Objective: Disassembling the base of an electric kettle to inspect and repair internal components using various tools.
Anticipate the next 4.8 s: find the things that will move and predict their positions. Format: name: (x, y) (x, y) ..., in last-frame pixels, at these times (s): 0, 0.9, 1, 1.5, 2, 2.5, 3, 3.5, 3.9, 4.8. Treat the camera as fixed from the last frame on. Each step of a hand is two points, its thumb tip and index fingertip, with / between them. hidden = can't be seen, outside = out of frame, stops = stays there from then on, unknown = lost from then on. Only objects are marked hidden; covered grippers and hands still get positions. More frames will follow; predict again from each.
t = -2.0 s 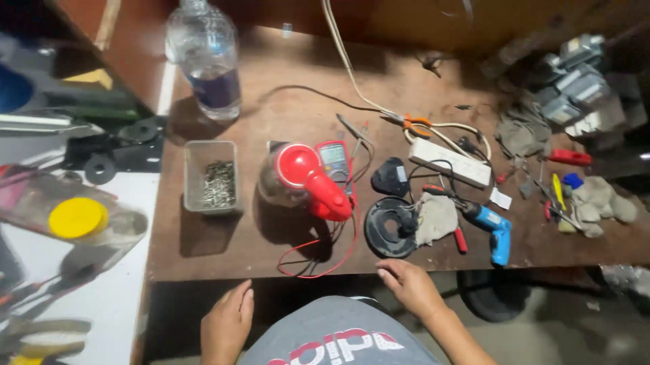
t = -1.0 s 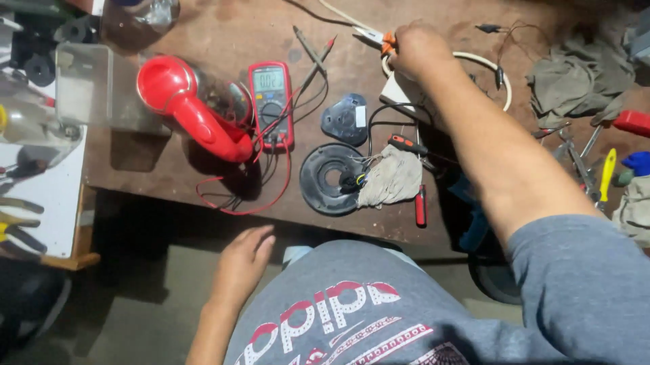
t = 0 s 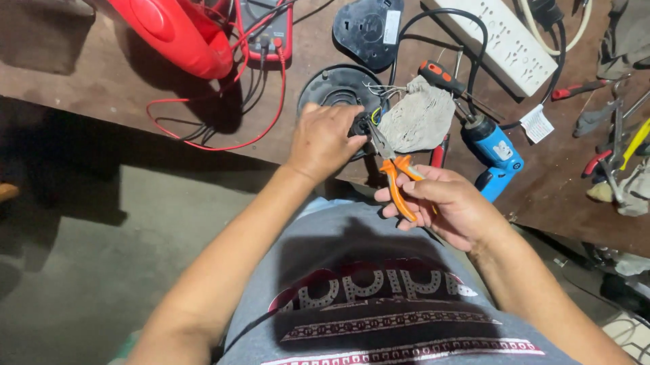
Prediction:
orange-handled needle-nose pliers: (393, 165) (391, 160) (392, 160) (392, 158) (394, 159) (394, 159) (396, 158) (413, 159) (434, 169) (538, 182)
black kettle connector with power cord: (363, 123) (368, 122) (369, 121) (371, 121) (373, 121) (373, 121) (374, 120) (373, 119) (370, 116) (353, 104)
left hand: (368, 141)/(363, 108) (370, 139)/(362, 115) (370, 139)/(361, 116) (371, 141)/(363, 117) (373, 141)/(363, 121) (374, 140)/(363, 122) (374, 140)/(363, 123) (376, 134)/(367, 112) (380, 134)/(369, 109) (355, 121)/(357, 93)
right hand: (403, 186)/(394, 187) (403, 171)/(391, 176) (403, 171)/(391, 175) (403, 171)/(393, 178) (403, 168)/(393, 175) (401, 166)/(393, 173) (401, 166)/(395, 172) (424, 176)/(413, 182) (447, 189)/(432, 190) (519, 194)/(531, 199)

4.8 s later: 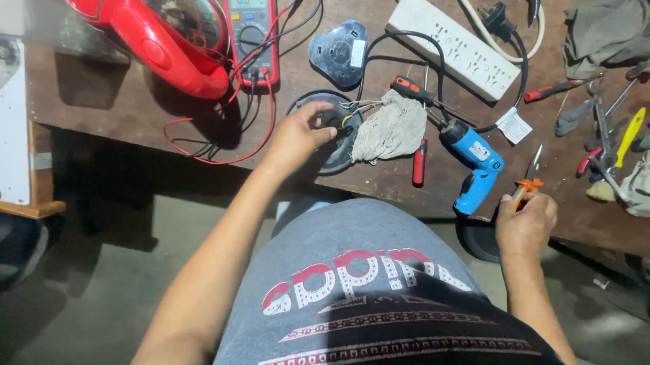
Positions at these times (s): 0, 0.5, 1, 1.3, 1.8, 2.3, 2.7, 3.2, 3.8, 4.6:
round black kettle base: (327, 137) (327, 137) (327, 137) (322, 128) (320, 139) (323, 155) (327, 160) (322, 169) (299, 162) (278, 189)
black kettle connector with power cord: (333, 120) (314, 119) (323, 132) (327, 132) (323, 140) (327, 155) (328, 157) (340, 156) (354, 154) (354, 154)
off-white cleaning rag: (391, 128) (391, 128) (391, 128) (391, 128) (391, 128) (391, 128) (391, 128) (391, 128) (386, 125) (318, 182)
left hand: (333, 133)/(334, 109) (307, 117)/(309, 115) (312, 131)/(305, 121) (297, 131)/(281, 112) (291, 147)/(295, 127) (318, 163)/(313, 135) (317, 171)/(310, 144) (312, 159)/(307, 130) (252, 136)/(284, 136) (215, 171)/(263, 161)
right hand: (511, 198)/(524, 203) (384, 155)/(386, 136) (332, 143)/(327, 121) (334, 141)/(329, 120) (330, 148)/(326, 125) (333, 165)/(322, 132) (366, 136)/(366, 124) (353, 137)/(345, 126) (399, 145)/(402, 129) (333, 182)/(337, 119)

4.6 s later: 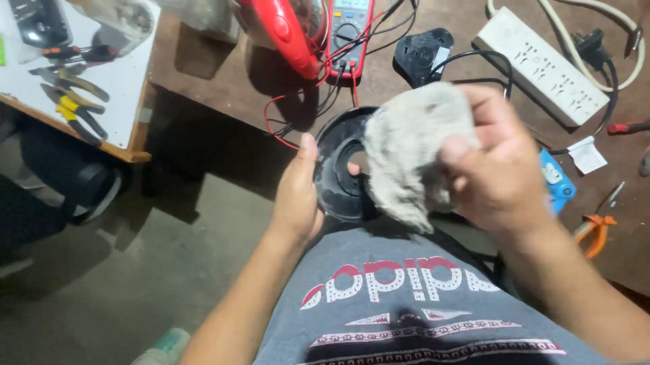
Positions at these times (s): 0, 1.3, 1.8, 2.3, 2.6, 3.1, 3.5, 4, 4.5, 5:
round black kettle base: (355, 164) (232, 281) (238, 300) (234, 287) (237, 279) (241, 275) (246, 274) (227, 267) (226, 260) (228, 256)
off-white cleaning rag: (416, 147) (232, 265) (220, 268) (257, 254) (276, 248) (294, 246) (285, 251) (294, 259) (267, 271) (258, 276)
left hand: (307, 136)/(347, 137) (204, 262)/(235, 252) (227, 292)/(238, 269) (226, 283)/(241, 265) (216, 267)/(237, 268) (215, 262)/(237, 257) (218, 259)/(239, 249) (189, 258)/(212, 237) (190, 256)/(213, 231) (195, 253)/(212, 224)
right hand: (425, 153)/(436, 101) (241, 264)/(240, 245) (232, 277)/(219, 261) (248, 245)/(257, 233) (264, 253)/(268, 231) (305, 266)/(309, 242) (281, 263)/(283, 237) (294, 263)/(289, 249) (269, 288)/(257, 276) (249, 300)/(243, 289)

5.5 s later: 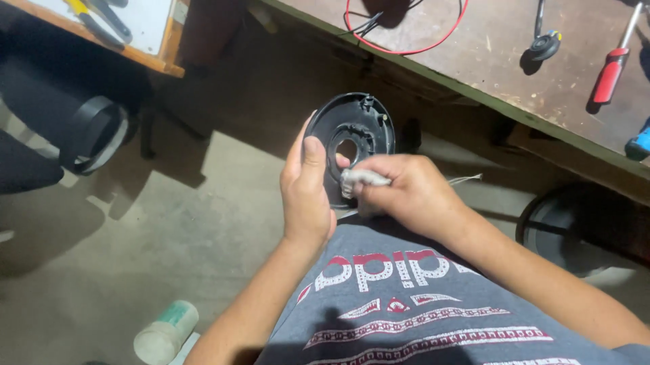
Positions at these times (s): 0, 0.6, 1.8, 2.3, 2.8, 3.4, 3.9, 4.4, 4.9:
round black kettle base: (347, 151) (309, 150) (502, 42) (523, 32) (533, 24) (540, 20) (539, 26) (545, 27) (556, 24)
black kettle connector with power cord: (544, 47) (544, 47) (581, 29) (545, 40) (548, 24) (547, 17) (550, 22) (555, 22) (565, 19)
off-white cleaning rag: (362, 184) (408, 134) outside stops
left hand: (311, 136)/(315, 116) (262, 142)/(280, 128) outside/(484, 12) outside (553, 27)/outside (567, 13)/outside (564, 17)/outside (560, 17)/outside (548, 22)/outside
right hand: (356, 192)/(350, 178) (409, 121)/(406, 98) (578, 41)/(577, 21) (551, 45)/(537, 30) (549, 26)/(547, 3) outside (574, 3)/outside (573, 6)/(569, 1) (566, 8)/outside

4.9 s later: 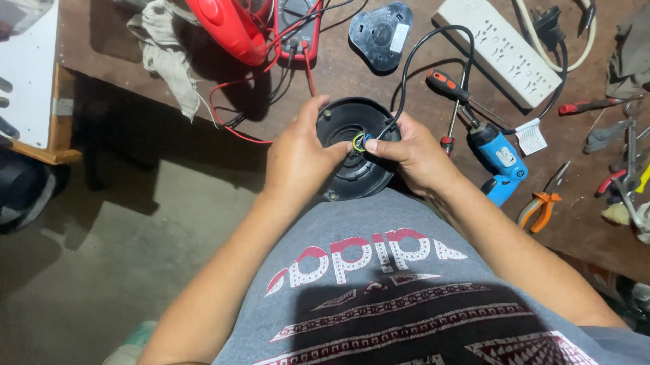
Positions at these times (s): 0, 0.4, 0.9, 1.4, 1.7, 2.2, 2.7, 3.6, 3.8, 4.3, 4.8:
round black kettle base: (355, 148) (349, 150) (346, 151) (340, 153) (338, 153) (331, 159) (334, 160) (336, 158) (337, 156) stops
black kettle connector with power cord: (359, 147) (351, 149) (346, 150) (343, 152) (341, 154) (341, 163) (340, 159) (343, 157) (345, 156) stops
left hand: (349, 147)/(325, 98) (342, 155)/(313, 99) (337, 159)/(309, 103) (332, 167)/(302, 103) (336, 162)/(326, 128) (332, 170)/(327, 141) (321, 151)/(326, 138) (327, 146)/(327, 129) (326, 142)/(329, 128) (325, 138)/(329, 127) (319, 139)/(325, 129)
right hand: (354, 142)/(364, 121) (346, 156)/(360, 124) (339, 153)/(356, 126) (337, 153)/(355, 128) (339, 153)/(357, 128) (344, 165)/(348, 143) (343, 168)/(340, 147) (348, 168)/(335, 149) (347, 166)/(338, 141) (348, 169)/(339, 145) (347, 166)/(358, 135)

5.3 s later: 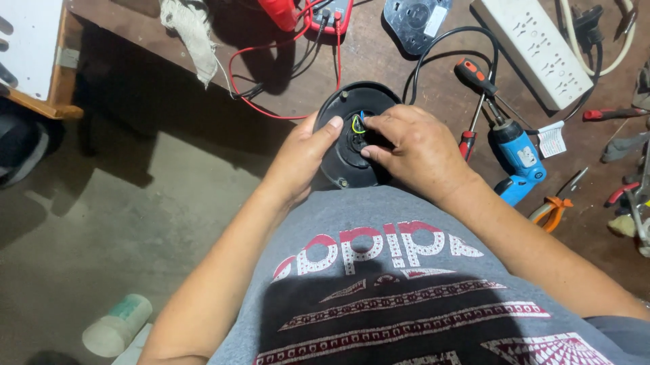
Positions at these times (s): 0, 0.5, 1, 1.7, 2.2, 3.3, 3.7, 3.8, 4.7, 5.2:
round black kettle base: (356, 136) (359, 137) (360, 137) (362, 137) (365, 138) (368, 132) (372, 128) stops
black kettle connector with power cord: (360, 137) (361, 139) (361, 137) (362, 137) (367, 139) (373, 134) (377, 131) (377, 131) stops
left hand: (345, 118)/(350, 108) (348, 117)/(352, 107) (356, 121)/(357, 105) (367, 147)/(360, 115) (366, 149)/(360, 121) (371, 129)/(368, 111) (361, 94)/(371, 101) (361, 93)/(371, 99) (369, 135)/(340, 97) (372, 136)/(350, 106)
right hand: (367, 149)/(366, 122) (363, 152)/(364, 120) (358, 153)/(367, 121) (357, 157)/(373, 123) (362, 161)/(373, 118) (380, 146)/(379, 116) (381, 142)/(377, 111) (381, 142)/(381, 111) (373, 145)/(385, 119) (403, 132)/(395, 80)

